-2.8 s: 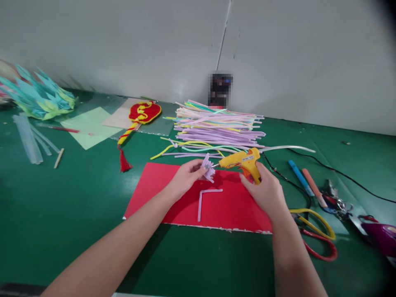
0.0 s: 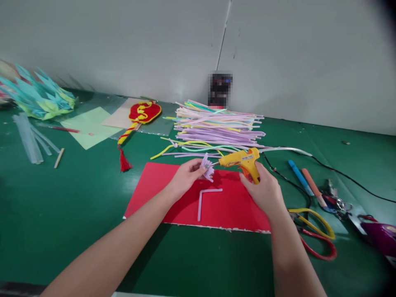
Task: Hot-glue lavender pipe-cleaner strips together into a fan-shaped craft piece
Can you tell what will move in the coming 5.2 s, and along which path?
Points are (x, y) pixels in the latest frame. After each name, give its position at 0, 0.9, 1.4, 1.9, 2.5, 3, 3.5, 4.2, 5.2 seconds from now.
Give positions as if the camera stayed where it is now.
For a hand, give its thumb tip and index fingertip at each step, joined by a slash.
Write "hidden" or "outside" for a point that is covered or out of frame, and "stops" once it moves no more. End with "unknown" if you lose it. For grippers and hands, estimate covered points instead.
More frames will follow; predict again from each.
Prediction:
yellow hot glue gun: (244, 160) (243, 159) (243, 160) (243, 160) (243, 160) (244, 159) (251, 158) (242, 163) (242, 163)
lavender pipe-cleaner fan piece: (207, 168) (207, 168) (206, 168) (207, 168) (207, 168) (208, 168) (208, 169) (211, 173) (212, 175)
left hand: (209, 167)/(210, 166) (208, 167)/(210, 166) (208, 167)/(210, 166) (209, 167)/(210, 166) (208, 167)/(210, 166) (209, 167)/(211, 166) (210, 168)/(211, 166) (212, 173)/(213, 172) (214, 175)/(215, 175)
right hand: (242, 174)/(249, 164) (242, 175)/(248, 165) (242, 175)/(247, 165) (242, 175)/(247, 166) (242, 174)/(246, 167) (242, 174)/(247, 166) (245, 169)/(257, 163) (222, 175)/(219, 172) (221, 175)/(220, 174)

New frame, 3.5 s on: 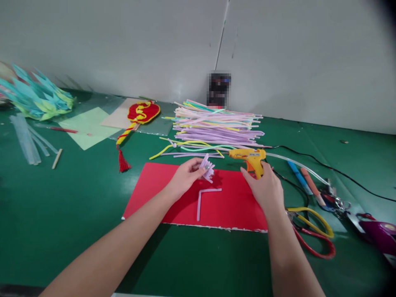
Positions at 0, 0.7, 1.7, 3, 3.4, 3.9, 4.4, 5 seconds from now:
yellow hot glue gun: (251, 158) (241, 163) stops
left hand: (209, 168)/(210, 166) (211, 173)/(212, 172) (213, 174)/(214, 175) (212, 175)/(213, 175) (212, 173)/(213, 173) (210, 169)/(210, 167) stops
right hand: (244, 169)/(257, 163) (221, 174)/(218, 172) (220, 175)/(219, 174) (220, 175)/(218, 175) (226, 170)/(224, 170) (223, 169)/(220, 174) (219, 170)/(217, 176) (218, 168)/(217, 164)

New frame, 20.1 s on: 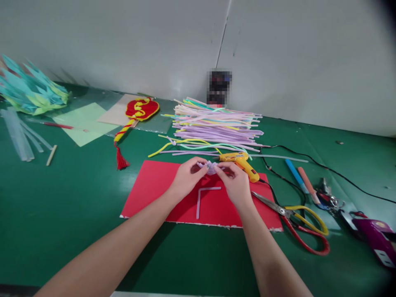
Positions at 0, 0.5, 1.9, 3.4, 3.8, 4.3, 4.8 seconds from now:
lavender pipe-cleaner fan piece: (210, 168) (209, 168) (209, 170) (209, 171) (202, 172) stops
bent lavender pipe-cleaner strip: (200, 191) (200, 191) (200, 191) (200, 191) (201, 190) (204, 175) (202, 166)
left hand: (209, 167)/(208, 165) (208, 166)/(208, 165) (206, 165)/(207, 166) (203, 164)/(203, 167) (192, 162)/(196, 162) (206, 170)/(206, 174) (205, 167)/(205, 167)
right hand: (217, 167)/(216, 167) (217, 168)/(215, 168) (215, 169)/(213, 168) (221, 165)/(217, 164) (208, 189)/(210, 187) (216, 172)/(214, 174) (216, 170)/(215, 170)

